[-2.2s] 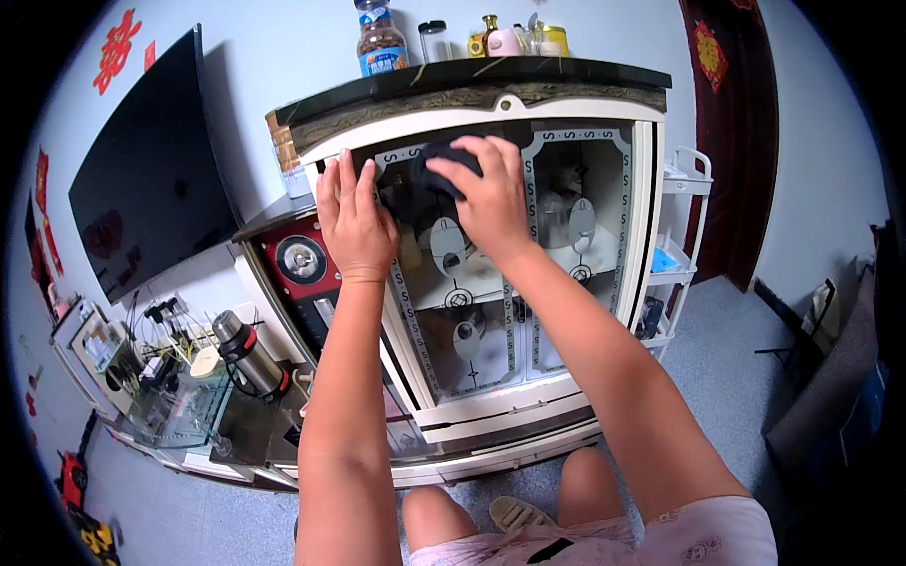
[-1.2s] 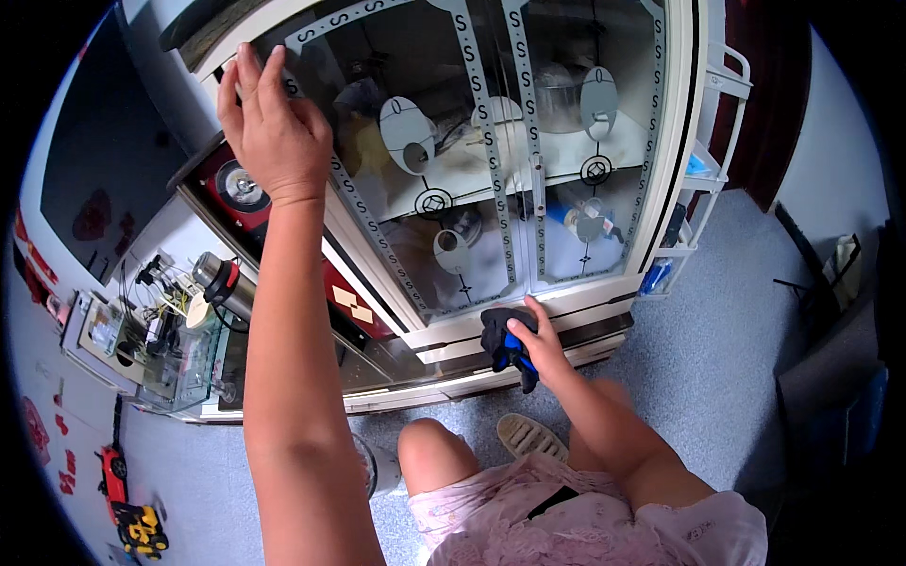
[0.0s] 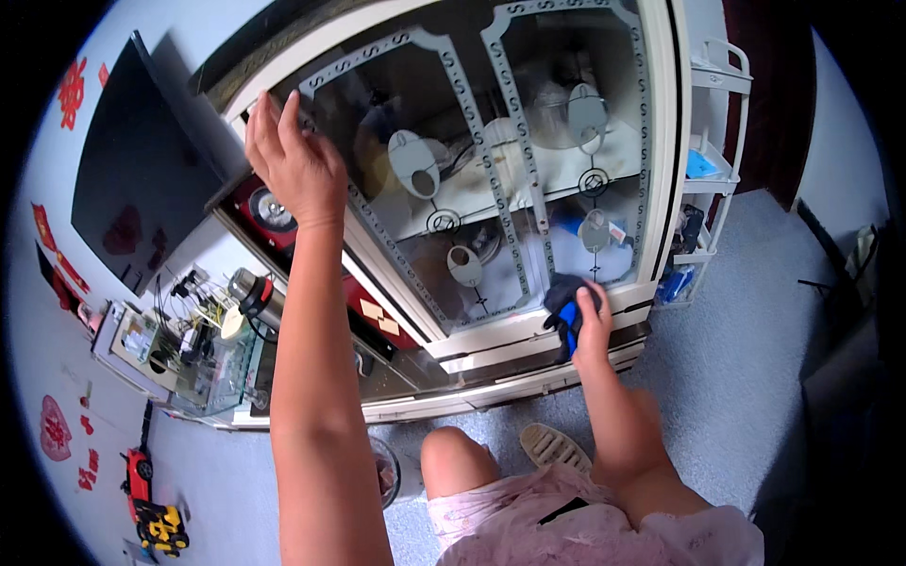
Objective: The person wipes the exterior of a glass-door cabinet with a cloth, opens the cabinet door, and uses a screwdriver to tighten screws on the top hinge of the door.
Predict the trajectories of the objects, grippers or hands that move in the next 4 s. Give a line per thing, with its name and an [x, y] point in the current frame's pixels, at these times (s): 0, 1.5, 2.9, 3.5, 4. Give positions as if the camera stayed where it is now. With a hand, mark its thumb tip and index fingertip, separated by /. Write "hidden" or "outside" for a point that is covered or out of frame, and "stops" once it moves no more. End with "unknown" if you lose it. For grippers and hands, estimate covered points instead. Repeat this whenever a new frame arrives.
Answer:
black and blue cloth: [568, 310] [576, 290] [598, 281] stops
left hand: [305, 129]/[295, 89] [516, 268]/[524, 245] [534, 218]/[520, 210] [525, 209]/[519, 211] [532, 206]/[520, 209]
right hand: [579, 285]/[575, 276] [594, 259]/[589, 252] [622, 251]/[614, 246] stops

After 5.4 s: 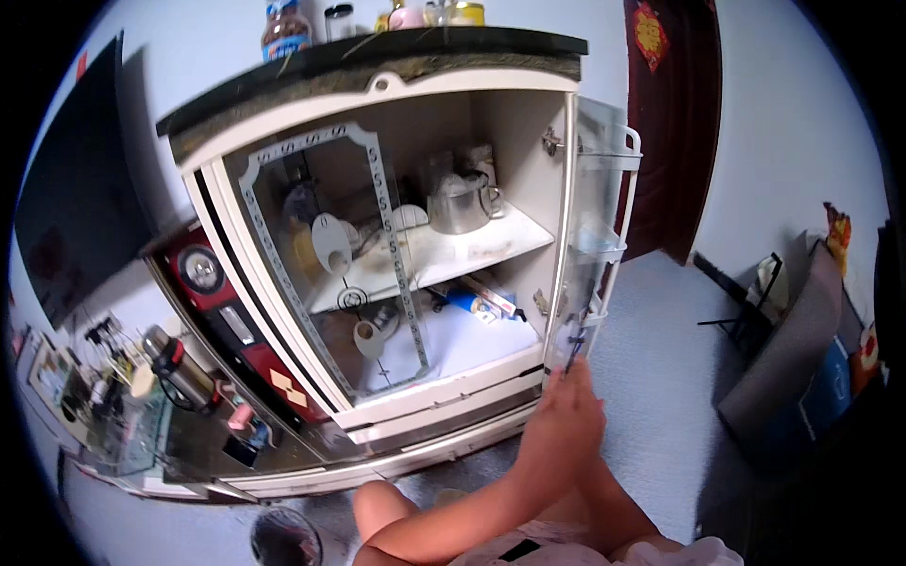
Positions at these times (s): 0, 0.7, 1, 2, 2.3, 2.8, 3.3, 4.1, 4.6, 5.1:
black and blue cloth: hidden [629, 413] [639, 405] [640, 435] [596, 454] [467, 407] [482, 429] [456, 435] [460, 426] [462, 419]
patterned glass cabinet door: [592, 248] [666, 273] [670, 267] [662, 267] [627, 319] stops
left hand: [598, 402]/[597, 366] [567, 397]/[568, 391] [555, 292]/[557, 279] [554, 229]/[564, 213] [494, 368]/[493, 361] [472, 405]/[463, 390] [483, 439]/[483, 419] [458, 444]/[455, 421] [461, 435]/[459, 418] [461, 429]/[462, 415]
right hand: [554, 374]/[567, 364] [633, 389]/[634, 388] [643, 386]/[645, 385] [635, 406]/[645, 408] [598, 424]/[599, 423] [473, 361]/[469, 355] [428, 290]/[426, 274] [456, 262]/[460, 249] [428, 261]/[430, 252] [418, 256]/[421, 249]

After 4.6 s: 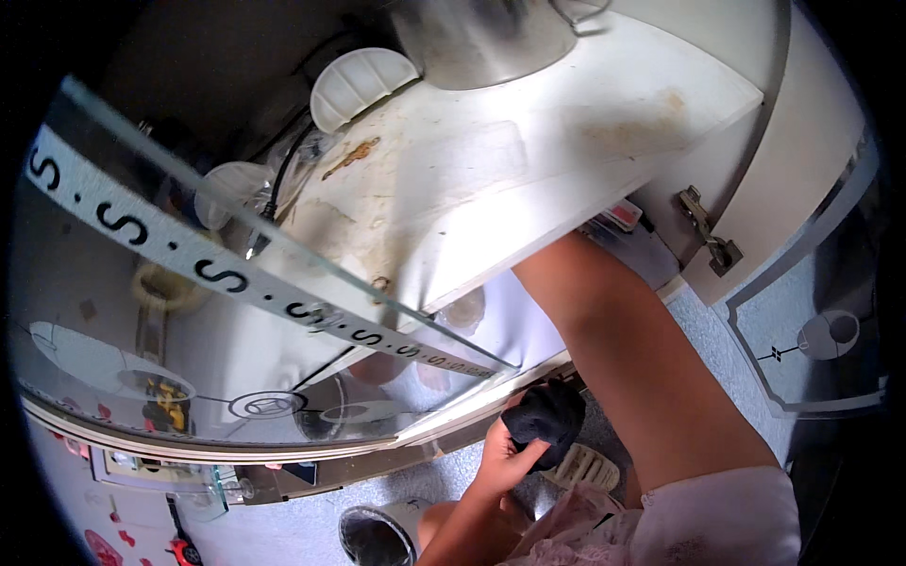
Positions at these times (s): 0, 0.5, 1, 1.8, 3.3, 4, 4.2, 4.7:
black and blue cloth: [545, 419] [549, 417] [558, 404] [571, 351] stops
left hand: [548, 435]/[542, 406] [549, 433]/[547, 412] [557, 421]/[549, 390] [715, 397]/[720, 350] unknown
right hand: [433, 152]/[433, 134] [416, 146]/[417, 133] [514, 151]/[511, 131] [787, 366]/[771, 356] unknown

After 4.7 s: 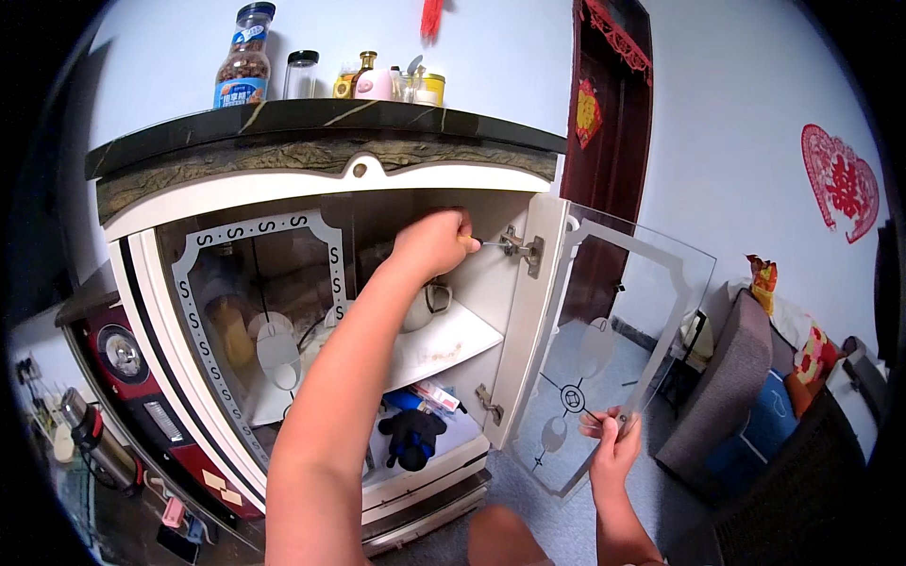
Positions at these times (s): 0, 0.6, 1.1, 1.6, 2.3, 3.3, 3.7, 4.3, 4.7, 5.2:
left hand: [478, 242]/[459, 236] [484, 254]/[466, 247] [480, 240]/[467, 252] [488, 243]/[470, 249] [491, 243]/[481, 247] [461, 250]/[466, 243] [457, 255]/[465, 245] [470, 251]/[469, 238] [479, 261]/[467, 250] [463, 256]/[457, 247]

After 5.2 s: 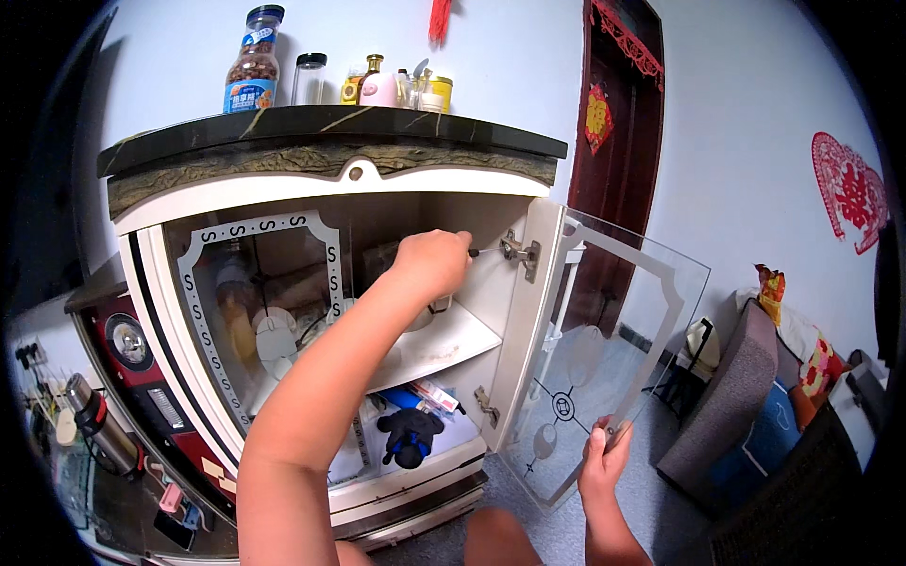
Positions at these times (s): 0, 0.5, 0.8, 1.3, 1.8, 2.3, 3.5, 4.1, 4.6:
yellow and black screwdriver: [474, 252] [478, 250] [477, 254] [481, 251] [497, 240] [487, 255] [486, 256] [483, 253] [476, 252]
left hand: [464, 259]/[459, 250] [470, 256]/[462, 248] [468, 258]/[461, 250] [472, 256]/[473, 245] [478, 240]/[474, 238] [485, 259]/[470, 267] [482, 254]/[483, 266] [466, 253]/[464, 240] [472, 252]/[465, 261]

